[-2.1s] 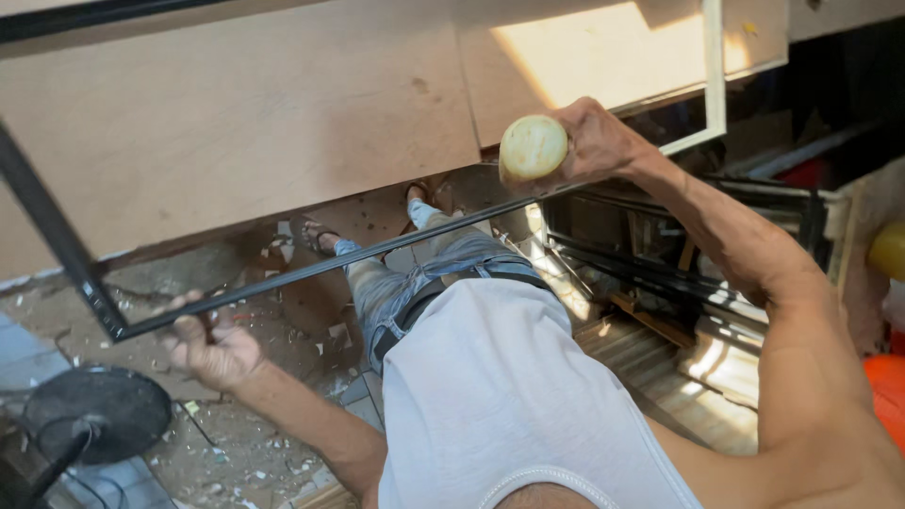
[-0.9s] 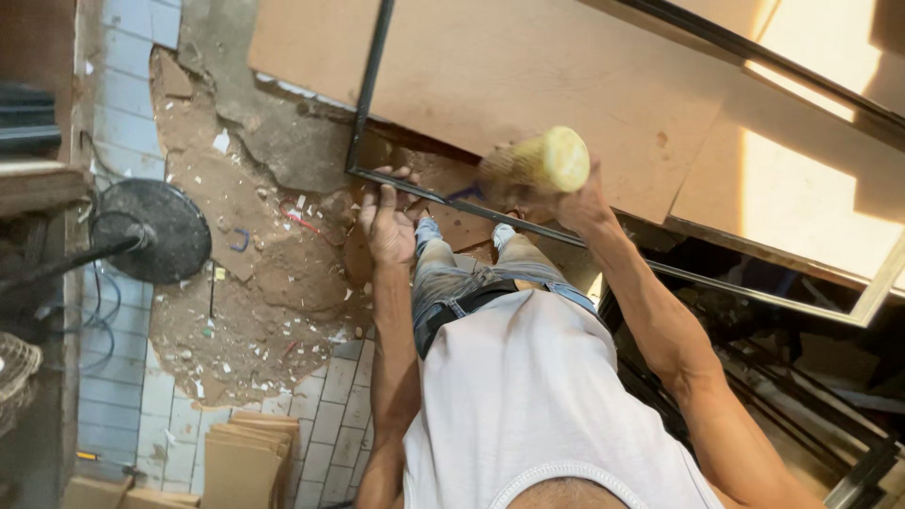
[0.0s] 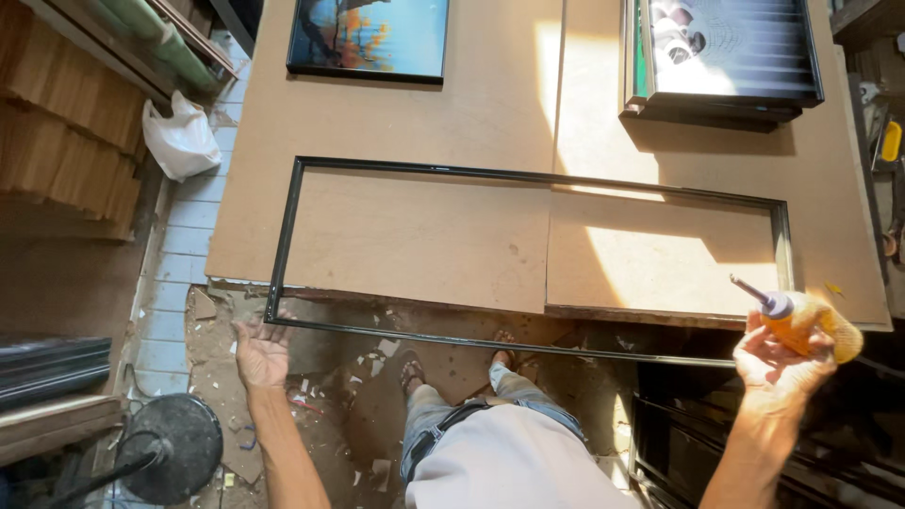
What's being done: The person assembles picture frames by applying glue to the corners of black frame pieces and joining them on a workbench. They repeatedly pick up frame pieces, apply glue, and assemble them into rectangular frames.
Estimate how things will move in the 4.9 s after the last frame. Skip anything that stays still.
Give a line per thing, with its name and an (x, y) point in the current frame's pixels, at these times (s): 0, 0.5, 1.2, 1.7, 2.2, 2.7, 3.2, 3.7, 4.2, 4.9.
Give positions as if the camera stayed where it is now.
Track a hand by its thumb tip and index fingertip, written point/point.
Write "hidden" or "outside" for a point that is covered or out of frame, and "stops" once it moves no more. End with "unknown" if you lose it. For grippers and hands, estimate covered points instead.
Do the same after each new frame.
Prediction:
yellow glue bottle with purple nozzle: (809, 324) (653, 355) (612, 360) (529, 325) (566, 383) outside outside outside outside outside
black rectangular picture frame: (530, 262) (554, 263) (506, 275) (322, 300) (479, 78) stops
black rectangular picture frame: hidden hidden hidden hidden hidden hidden hidden outside outside (701, 461)
left hand: (231, 316)/(257, 310) (269, 285)/(301, 301) (223, 318)/(245, 331) (78, 475)/(126, 469) (335, 300)/(321, 254) outside outside outside outside (650, 440)/(616, 415)
right hand: (810, 330)/(795, 307) (671, 368)/(642, 333) (620, 373)/(606, 337) (539, 334)/(523, 305) (574, 397)/(565, 363) outside/(642, 495) outside outside outside outside

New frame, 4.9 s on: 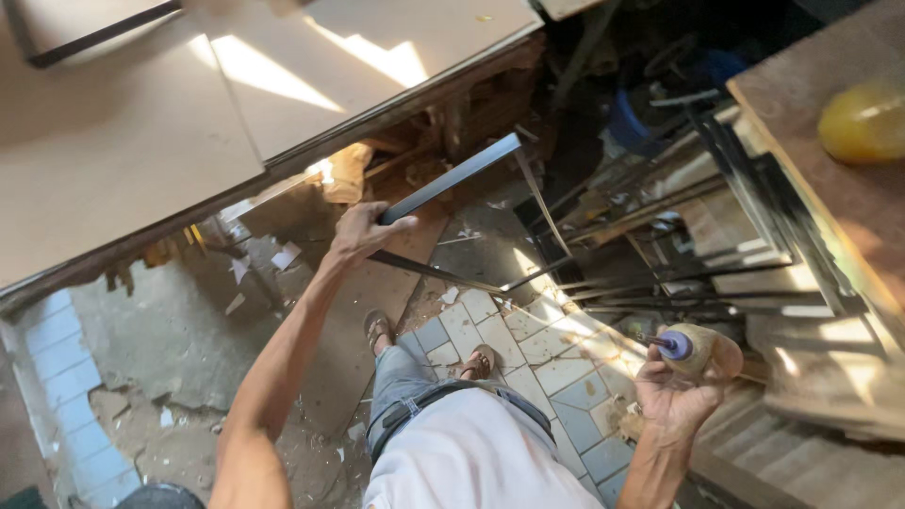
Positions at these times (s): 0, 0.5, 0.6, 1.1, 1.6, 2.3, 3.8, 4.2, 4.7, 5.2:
yellow glue bottle with purple nozzle: (700, 353) (496, 231) (443, 227) (372, 161) (323, 82) (173, 98) (76, 261) (29, 198) outside (83, 155)
black rectangular picture frame: (474, 219) (292, 218) (285, 197) (329, 221) (327, 194) (194, 185) (145, 218) (154, 211) (167, 197) (211, 185)
left hand: (414, 225)/(394, 228) (53, 357)/(105, 358) (41, 344)/(92, 349) (73, 289)/(98, 302) (54, 305)/(91, 324) (29, 332)/(45, 318) (121, 337)/(97, 346) (131, 338)/(104, 346) (134, 338)/(105, 347) (123, 345)/(107, 347)
right hand: (713, 359)/(690, 330) (508, 238)/(481, 223) (458, 233)/(430, 215) (385, 167)/(358, 162) (331, 77)/(313, 85) (172, 108)/(167, 96) (86, 279)/(64, 251) (42, 216)/(17, 198) outside (86, 182)/(55, 138)

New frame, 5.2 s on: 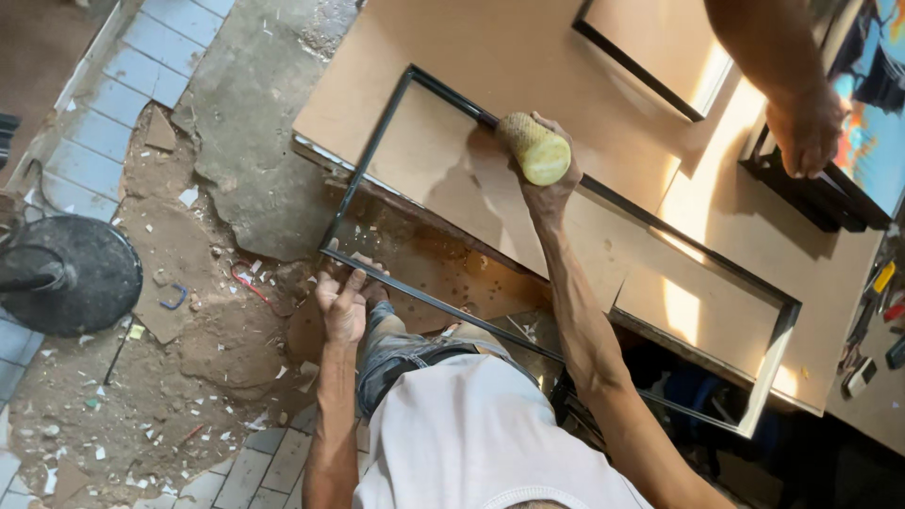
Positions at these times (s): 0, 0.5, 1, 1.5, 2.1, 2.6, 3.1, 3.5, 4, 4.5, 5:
yellow glue bottle with purple nozzle: (536, 148) (675, 250) (815, 332) (822, 343) (790, 448) (761, 441) (660, 365) (505, 277) (546, 290) (583, 303) (758, 367)
black rectangular picture frame: (559, 254) (553, 268) (536, 266) (532, 268) (514, 247) (514, 248) (536, 276) (573, 266) (577, 258) (599, 248) (606, 251)
left hand: (364, 274)/(340, 245) (354, 278)/(344, 258) (336, 252)/(335, 234) (329, 242)/(328, 231) (320, 240)/(318, 229) (316, 251)/(314, 240) (342, 266)/(338, 256) (385, 279)/(383, 261) (357, 278)/(399, 252) (341, 259)/(389, 237) (300, 193)/(338, 191)
right hand: (504, 156)/(542, 119) (644, 245)/(688, 231) (797, 317)/(825, 320) (811, 327)/(849, 334) (766, 429)/(806, 433) (745, 442)/(768, 430) (647, 388)/(657, 350) (501, 306)/(499, 258) unknown

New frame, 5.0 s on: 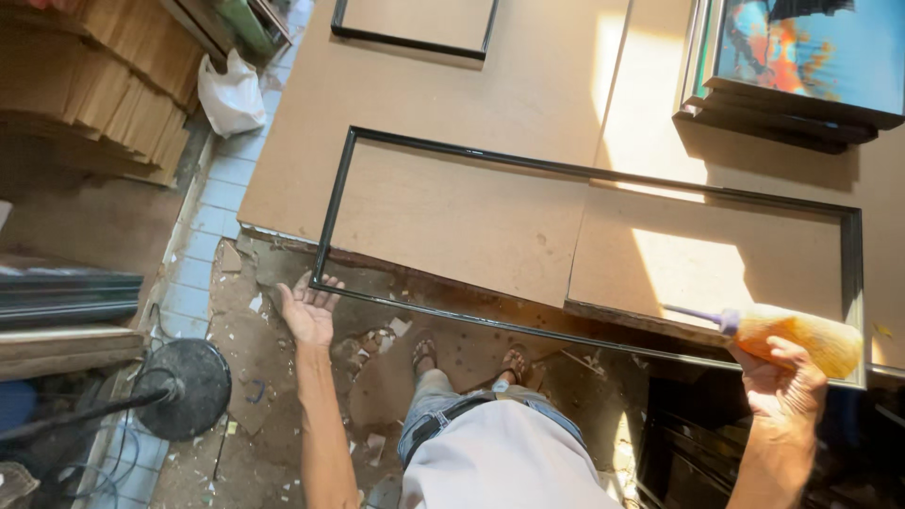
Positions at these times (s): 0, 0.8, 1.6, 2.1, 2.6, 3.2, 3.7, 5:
yellow glue bottle with purple nozzle: (792, 339) (611, 322) (585, 305) (583, 309) (530, 293) (518, 302) (517, 309) (529, 374)
black rectangular picture frame: (587, 254) (607, 250) (595, 232) (594, 230) (592, 221) (589, 228) (589, 231) (575, 257)
left hand: (273, 277)/(313, 268) (321, 215)/(352, 243) (323, 208)/(356, 236) (326, 205)/(359, 232) (323, 200)/(358, 228) (320, 199)/(356, 229) (312, 207)/(342, 232) unknown
right hand: (781, 348)/(772, 317) (633, 328)/(605, 299) (602, 313)/(581, 285) (606, 316)/(582, 283) (557, 284)/(528, 258) (548, 285)/(518, 259) (540, 317)/(507, 291) (552, 387)/(521, 356)

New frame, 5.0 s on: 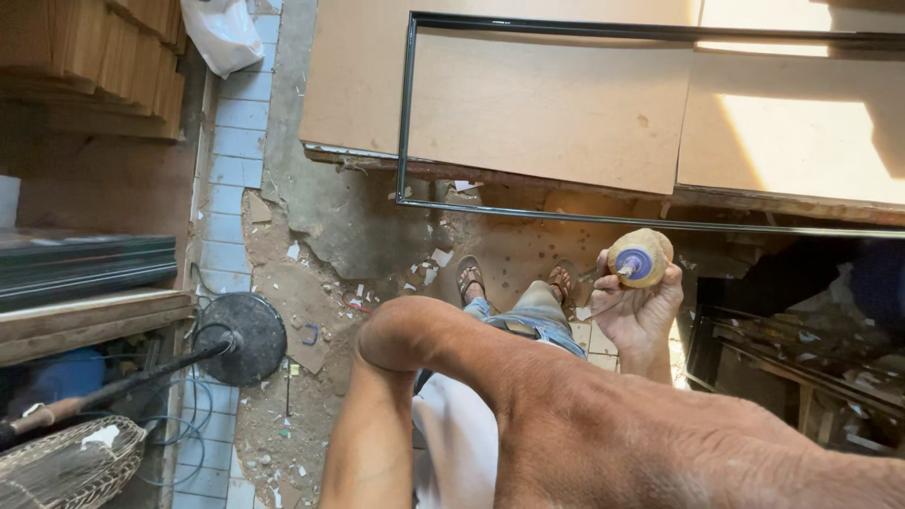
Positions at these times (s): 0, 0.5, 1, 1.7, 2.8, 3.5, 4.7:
yellow glue bottle with purple nozzle: (639, 259) (640, 261) (623, 256) (619, 242) (601, 237) (594, 244) (589, 244)
right hand: (669, 267)/(627, 244) (667, 269)/(628, 246) (645, 262)/(595, 247) (640, 245)/(598, 230) (626, 238)/(593, 227) (619, 243)/(584, 233) (613, 246)/(576, 235)

